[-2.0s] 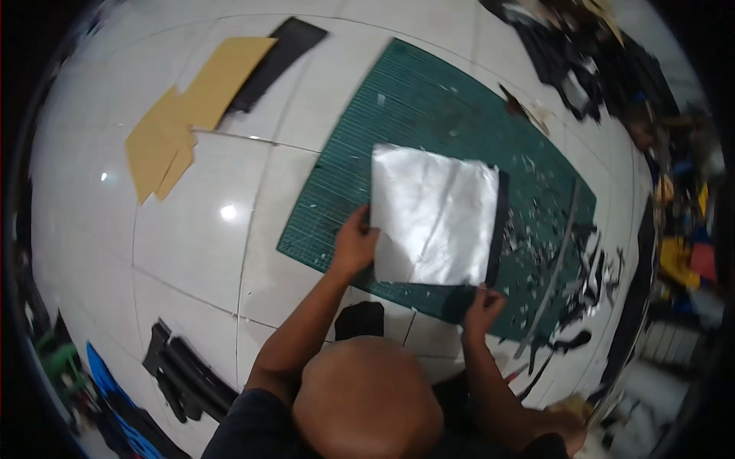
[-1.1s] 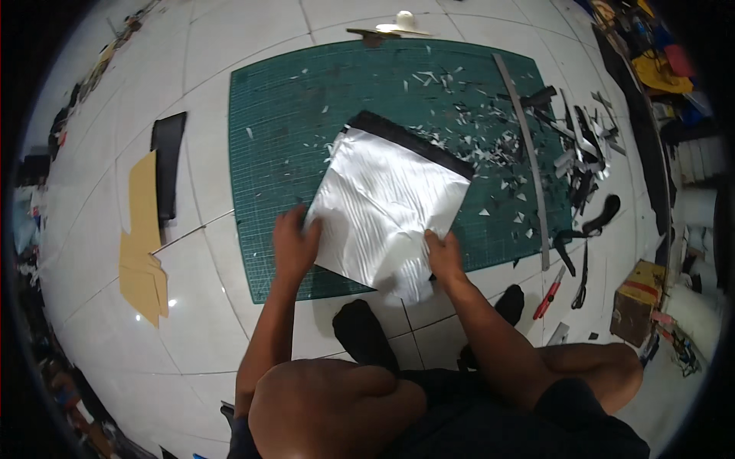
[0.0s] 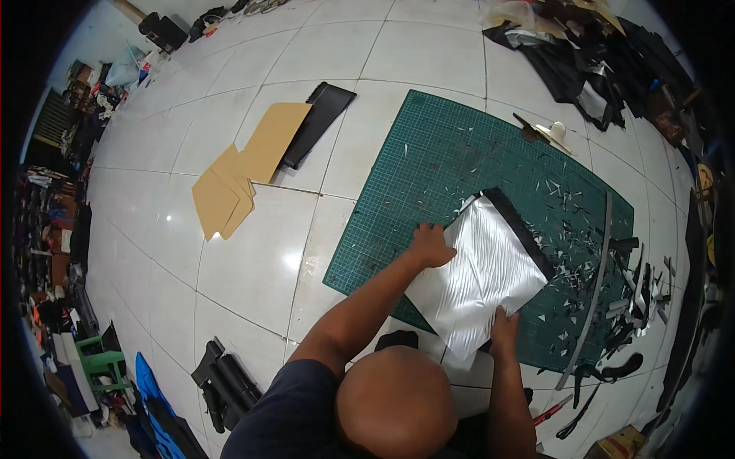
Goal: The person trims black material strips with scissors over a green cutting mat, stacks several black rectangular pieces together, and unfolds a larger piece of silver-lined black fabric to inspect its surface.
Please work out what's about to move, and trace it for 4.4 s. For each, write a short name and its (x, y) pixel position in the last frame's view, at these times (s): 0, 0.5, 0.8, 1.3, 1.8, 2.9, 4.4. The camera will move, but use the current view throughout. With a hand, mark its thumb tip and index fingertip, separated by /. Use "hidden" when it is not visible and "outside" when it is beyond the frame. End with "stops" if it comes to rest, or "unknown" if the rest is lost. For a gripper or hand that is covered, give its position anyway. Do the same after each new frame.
stack of silver-lined black fabric pieces: (480, 273) (471, 271) (449, 267) (443, 264) (446, 265) (460, 252) (477, 254)
left hand: (449, 248)/(434, 225) (436, 247)/(428, 240) (410, 260)/(405, 258) (410, 268)/(398, 252) (416, 257)/(409, 250) (442, 243)/(440, 230) (468, 209)/(469, 200)
right hand: (499, 304)/(505, 300) (491, 304)/(497, 301) (484, 308)/(490, 310) (485, 288)/(502, 287) (486, 274)/(494, 276) (478, 277)/(504, 260) (474, 285)/(465, 292)

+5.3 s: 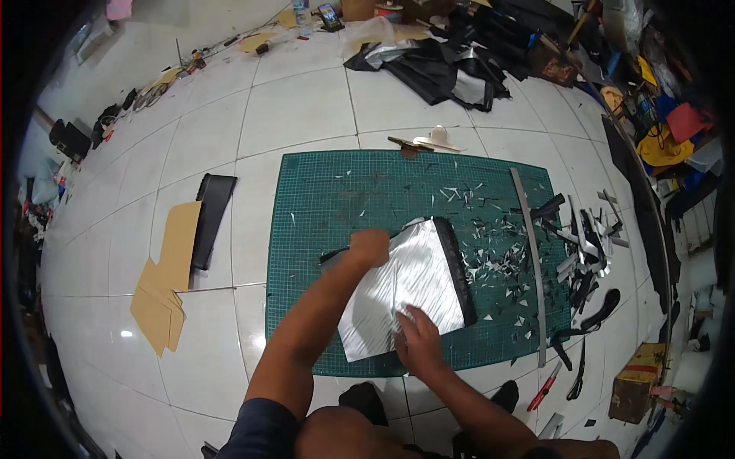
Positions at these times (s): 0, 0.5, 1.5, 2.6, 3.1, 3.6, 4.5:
left hand: (379, 248)/(378, 243) (365, 243)/(353, 223) (354, 306)/(341, 301) (353, 299)/(347, 299) (344, 300)/(343, 305) (340, 303)/(340, 309) (351, 301)/(345, 303)
right hand: (398, 335)/(402, 315) (397, 323)/(398, 301) (399, 319)/(401, 297) (401, 320)/(402, 296) (435, 275)/(452, 254) (438, 272)/(447, 257) (450, 255)/(457, 250)

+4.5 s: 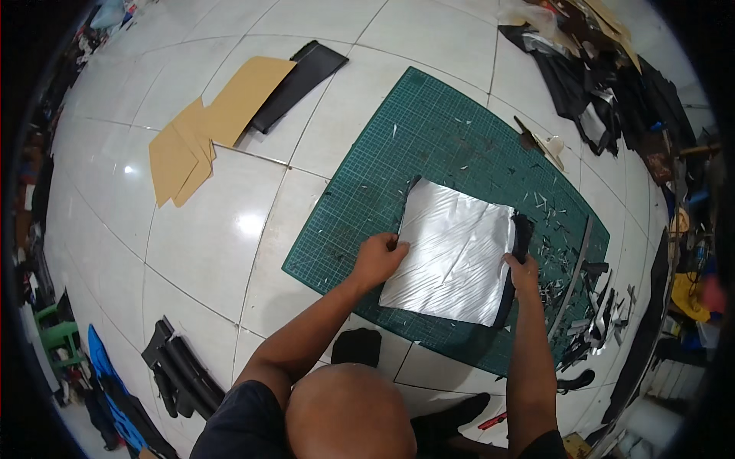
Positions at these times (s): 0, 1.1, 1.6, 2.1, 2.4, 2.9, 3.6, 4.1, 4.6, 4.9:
left hand: (408, 242)/(396, 241) (398, 248)/(394, 231) (400, 255)/(390, 240) (377, 316)/(370, 310) (386, 315)/(379, 313) (380, 312)/(382, 309) (454, 80)/(444, 71) (468, 55)/(447, 37) (469, 67)/(445, 50) (472, 69)/(449, 51)
right hand: (506, 252)/(511, 251) (507, 253)/(514, 255) (507, 254)/(521, 260) (449, 194)/(450, 174) (433, 183)/(428, 171) (434, 182)/(430, 173) (469, 151)/(473, 138) (475, 151)/(475, 141) outside outside

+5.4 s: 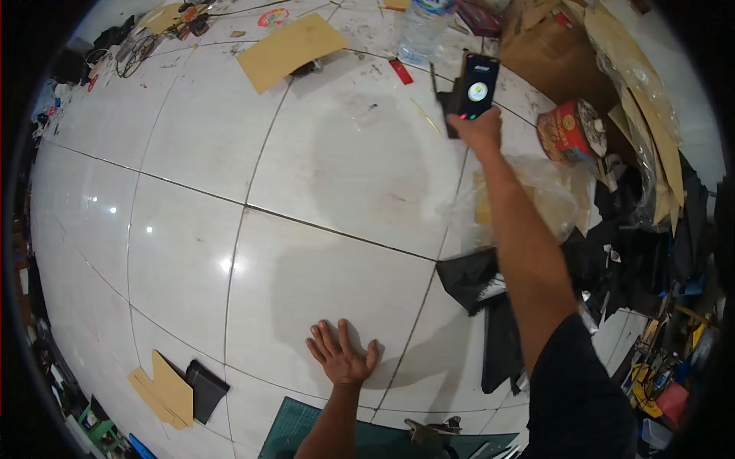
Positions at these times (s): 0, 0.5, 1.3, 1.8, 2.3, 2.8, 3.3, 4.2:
smartphone: (478, 87) (382, 250) outside outside outside outside hidden hidden
black phone stand: (450, 110) (433, 158) (385, 278) stops
left hand: (372, 339)/(339, 319) (367, 333)/(334, 312) outside outside outside outside outside (303, 449)/(294, 436)
right hand: (450, 115)/(488, 108) (373, 261)/(408, 229) outside outside outside outside unknown

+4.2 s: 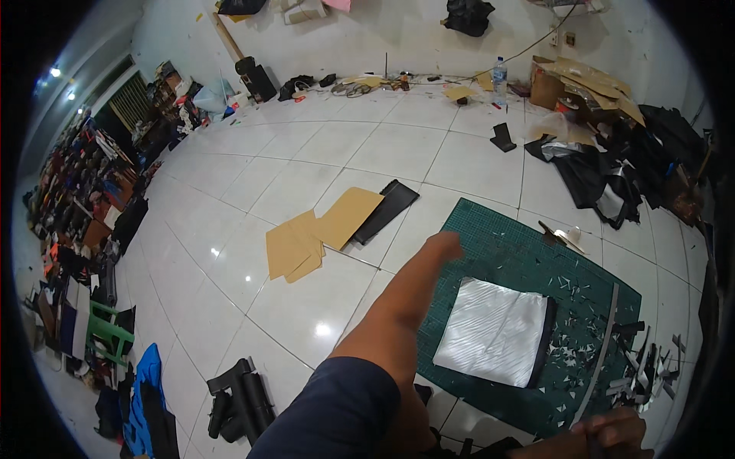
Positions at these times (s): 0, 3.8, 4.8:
left hand: (460, 251)/(452, 244) (382, 69)/(414, 59) (453, 256)/(444, 249)

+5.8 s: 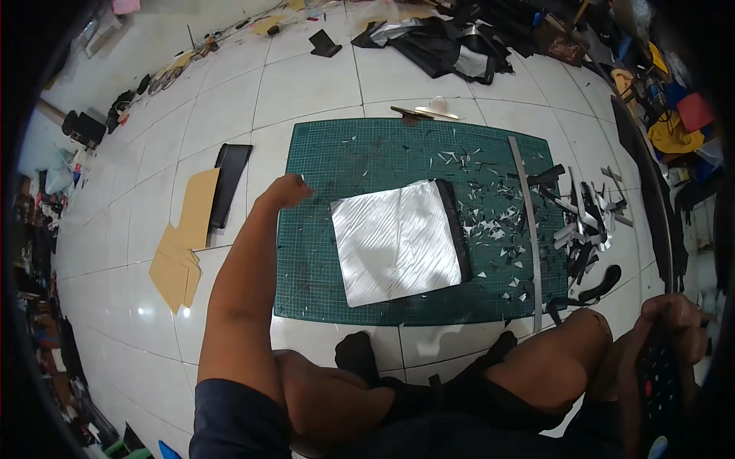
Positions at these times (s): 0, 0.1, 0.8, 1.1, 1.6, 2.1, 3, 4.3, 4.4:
smartphone: (659, 390) (659, 389) (609, 366) (581, 353) (575, 351) (575, 355) (583, 355) stops
right hand: (657, 320)/(661, 308) (657, 320)/(660, 309) (637, 362)/(608, 334) (602, 342)/(577, 325) (608, 329)/(567, 318) (600, 350)/(568, 322) (603, 346)/(571, 320) (581, 339)/(575, 322) (587, 344)/(574, 323)

